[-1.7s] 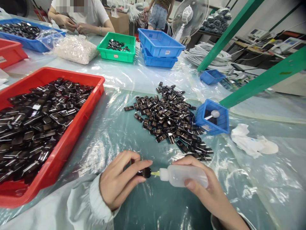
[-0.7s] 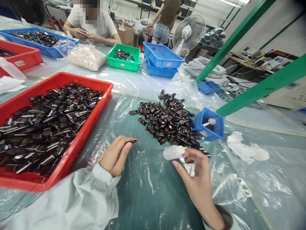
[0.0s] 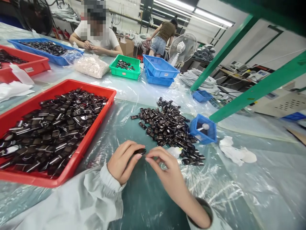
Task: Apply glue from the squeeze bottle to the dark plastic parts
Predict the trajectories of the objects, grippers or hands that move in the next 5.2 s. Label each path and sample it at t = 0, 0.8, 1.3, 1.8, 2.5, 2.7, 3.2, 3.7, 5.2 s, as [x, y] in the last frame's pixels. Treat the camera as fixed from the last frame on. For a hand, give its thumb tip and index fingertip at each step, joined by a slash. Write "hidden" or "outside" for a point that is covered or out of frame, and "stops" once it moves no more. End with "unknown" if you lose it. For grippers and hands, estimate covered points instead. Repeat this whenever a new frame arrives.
translucent glue squeeze bottle: [174, 152] [174, 152] [174, 152] [175, 157] [180, 168] [180, 173] [182, 173] [183, 175] [186, 177]
dark plastic part: [140, 151] [146, 171] hidden hidden hidden hidden hidden hidden hidden
dark plastic part: hidden hidden hidden hidden [140, 151] [139, 156] [144, 158] [148, 164] [150, 171]
left hand: [138, 153]/[144, 148] [146, 176]/[154, 164] [116, 135]/[119, 123] [145, 133]/[146, 127] [142, 149]/[144, 150] [144, 150]/[145, 154] [147, 155]/[148, 153] [149, 163]/[153, 161] [151, 174]/[159, 165]
right hand: [148, 157]/[146, 160] [152, 168]/[145, 165] [180, 159]/[189, 146] [172, 160]/[175, 153] [176, 169]/[174, 155] [175, 176]/[173, 164] [178, 173]/[175, 164] [181, 175]/[174, 167] [186, 174]/[178, 169]

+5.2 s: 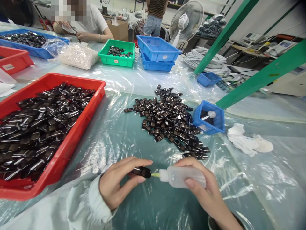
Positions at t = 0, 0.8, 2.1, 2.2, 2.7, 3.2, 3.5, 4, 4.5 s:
translucent glue squeeze bottle: [184, 177] [184, 174] [174, 157] [169, 155] [178, 145] [178, 145] [182, 142] [180, 145] [180, 145]
dark plastic part: [142, 172] [142, 166] [130, 148] [130, 148] [131, 146] [132, 149] [131, 148] [120, 139] [128, 147]
left hand: [144, 175]/[152, 165] [138, 167]/[148, 159] [128, 151]/[134, 144] [128, 151]/[134, 144] [131, 150]/[132, 143] [131, 152]/[135, 145] [130, 152]/[133, 144] [121, 143]/[122, 136] [127, 149]/[131, 143]
right hand: [184, 175]/[175, 168] [184, 174]/[177, 164] [176, 161]/[172, 147] [170, 162]/[169, 147] [205, 145]/[204, 140] [172, 144]/[182, 138] [183, 142]/[191, 137] [169, 160]/[167, 157] [137, 144]/[131, 149]

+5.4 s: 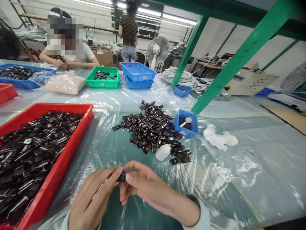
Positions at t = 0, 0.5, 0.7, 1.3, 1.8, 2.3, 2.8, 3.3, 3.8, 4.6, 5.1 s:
translucent glue squeeze bottle: [163, 152] [165, 151] [163, 152] [161, 155] [160, 158] [158, 164] [160, 161] [160, 172] [161, 176] [157, 179] [157, 179]
dark plastic part: hidden hidden hidden [119, 159] [120, 168] [120, 173] [119, 177] [120, 170] [122, 174] [126, 181] [124, 184]
right hand: [125, 178]/[121, 175] [163, 155]/[173, 141] [161, 155]/[163, 149] [161, 159]/[160, 152] [159, 159]/[158, 151] [156, 165]/[153, 154] [158, 163]/[157, 154] [158, 175]/[152, 164] [156, 182]/[152, 168] [154, 186]/[150, 170] [158, 189]/[153, 172]

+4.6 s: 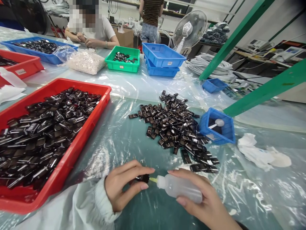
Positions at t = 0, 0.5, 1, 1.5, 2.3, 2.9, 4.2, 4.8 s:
translucent glue squeeze bottle: [181, 188] [180, 188] [180, 186] [180, 185] [179, 186] [182, 182] [183, 181] [184, 183]
dark plastic part: [142, 179] [141, 183] [142, 188] [141, 188] [142, 188] [144, 176] [145, 178] [146, 181]
left hand: [145, 182]/[154, 170] [148, 190]/[148, 178] [148, 196]/[149, 183] [148, 196]/[148, 183] [148, 195]/[149, 183] [143, 183]/[151, 170] [139, 178]/[148, 170] [139, 181]/[149, 172]
right hand: [174, 194]/[170, 174] [181, 201]/[175, 178] [184, 204]/[173, 178] [181, 201]/[173, 180] [183, 202]/[173, 179] [180, 195]/[176, 175] [183, 191]/[175, 174] [184, 195]/[177, 177]

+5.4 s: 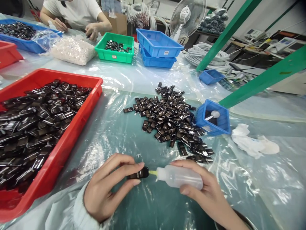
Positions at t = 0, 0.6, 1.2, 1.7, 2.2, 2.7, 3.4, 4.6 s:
translucent glue squeeze bottle: [181, 177] [183, 181] [186, 157] [164, 147] stops
dark plastic part: [139, 173] [141, 179] [125, 151] [124, 149] [130, 158] [133, 170] [134, 172] hidden
left hand: [134, 176]/[143, 166] [135, 180]/[145, 171] [120, 154]/[126, 144] [121, 153]/[127, 144] [123, 163]/[132, 153] [127, 170]/[137, 161] [128, 172]/[138, 161] unknown
right hand: [178, 184]/[171, 166] [180, 191]/[172, 171] [183, 160]/[176, 148] [165, 162]/[167, 156] [141, 161]/[138, 164] [142, 174]/[144, 174] [145, 176]/[148, 174] [166, 152]/[175, 131]

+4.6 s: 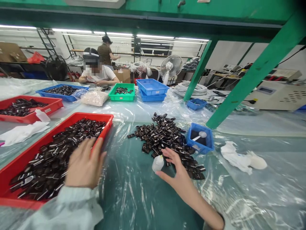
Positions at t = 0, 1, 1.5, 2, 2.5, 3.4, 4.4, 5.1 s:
translucent glue squeeze bottle: [158, 163] [162, 171] [174, 178] [163, 178] [164, 171] [160, 165] [169, 174] [171, 178]
handful of dark plastic parts: hidden hidden [183, 141] [145, 144] [140, 152] [133, 153] stops
dark plastic part: hidden hidden hidden hidden hidden [136, 169] [133, 187] [136, 175]
right hand: [160, 167]/[165, 149] [158, 181]/[159, 165] [165, 190]/[170, 169] [158, 189]/[160, 172] [161, 171]/[162, 168] [158, 168]/[156, 162] [168, 176]/[165, 165] [174, 178]/[168, 174]

